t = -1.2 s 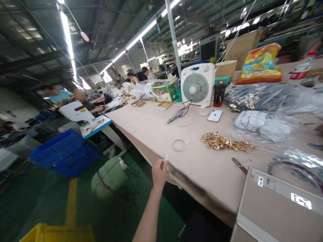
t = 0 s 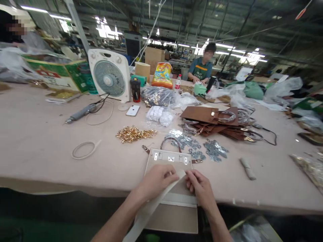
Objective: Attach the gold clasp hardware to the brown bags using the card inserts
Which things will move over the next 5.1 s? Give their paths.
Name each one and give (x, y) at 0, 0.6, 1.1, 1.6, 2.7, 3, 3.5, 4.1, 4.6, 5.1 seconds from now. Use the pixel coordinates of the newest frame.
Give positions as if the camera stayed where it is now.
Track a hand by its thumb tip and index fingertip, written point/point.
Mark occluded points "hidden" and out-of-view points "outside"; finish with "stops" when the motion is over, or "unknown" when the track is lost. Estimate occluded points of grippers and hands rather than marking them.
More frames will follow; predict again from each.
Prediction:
long cream backing strip: (154, 204) (155, 205) (165, 188) (140, 177) (146, 176) stops
left hand: (179, 178)/(176, 182) (184, 187)/(186, 174) (163, 200)/(160, 199) (175, 170)/(179, 162) (180, 172)/(180, 174) stops
right hand: (189, 172)/(185, 176) (190, 177)/(189, 177) (194, 172)/(192, 172) (187, 175)/(184, 172) (191, 174)/(193, 166) (186, 175)/(185, 167) (185, 175)/(182, 172) (185, 174)/(183, 174) (185, 175)/(184, 178) (195, 165)/(194, 166)

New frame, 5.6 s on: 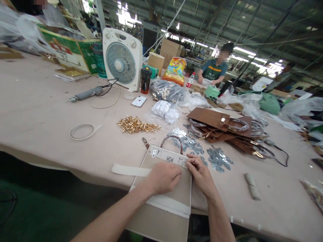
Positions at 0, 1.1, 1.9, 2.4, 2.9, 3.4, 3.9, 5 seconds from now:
long cream backing strip: (141, 172) (137, 172) hidden hidden (112, 183) (117, 178) hidden hidden
right hand: (188, 162)/(187, 165) (188, 159)/(188, 158) unknown

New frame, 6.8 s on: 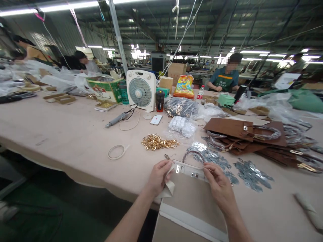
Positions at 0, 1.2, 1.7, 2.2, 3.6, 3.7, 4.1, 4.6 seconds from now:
long cream backing strip: (169, 187) (163, 183) (143, 177) (98, 181) outside outside outside (124, 229)
left hand: (172, 163)/(173, 164) (156, 158)/(157, 157) (127, 153)/(127, 150) (105, 160)/(108, 151) (179, 208)/(189, 200) (180, 210)/(186, 217) (182, 211)/(186, 220) (177, 205)/(182, 209)
right hand: (206, 170)/(204, 170) (179, 166)/(177, 168) (178, 164)/(179, 160) (182, 162)/(179, 160) (187, 210)/(183, 214) (187, 212)/(184, 217) (188, 212)/(184, 217) (184, 210)/(185, 190)

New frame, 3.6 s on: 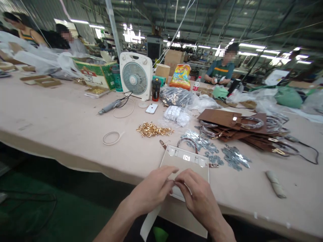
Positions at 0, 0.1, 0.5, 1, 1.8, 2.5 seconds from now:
long cream backing strip: (151, 218) (152, 216) (150, 215) (124, 198) (129, 197) (169, 177)
left hand: (173, 181)/(182, 175) (173, 183)/(179, 187) (176, 183)/(179, 190) (171, 178)/(176, 182) (173, 180)/(174, 189) (172, 172)/(174, 179)
right hand: (180, 182)/(176, 185) (180, 184)/(177, 187) (181, 184)/(177, 188) (177, 182)/(179, 167) (178, 185)/(174, 188) (188, 155)/(188, 156)

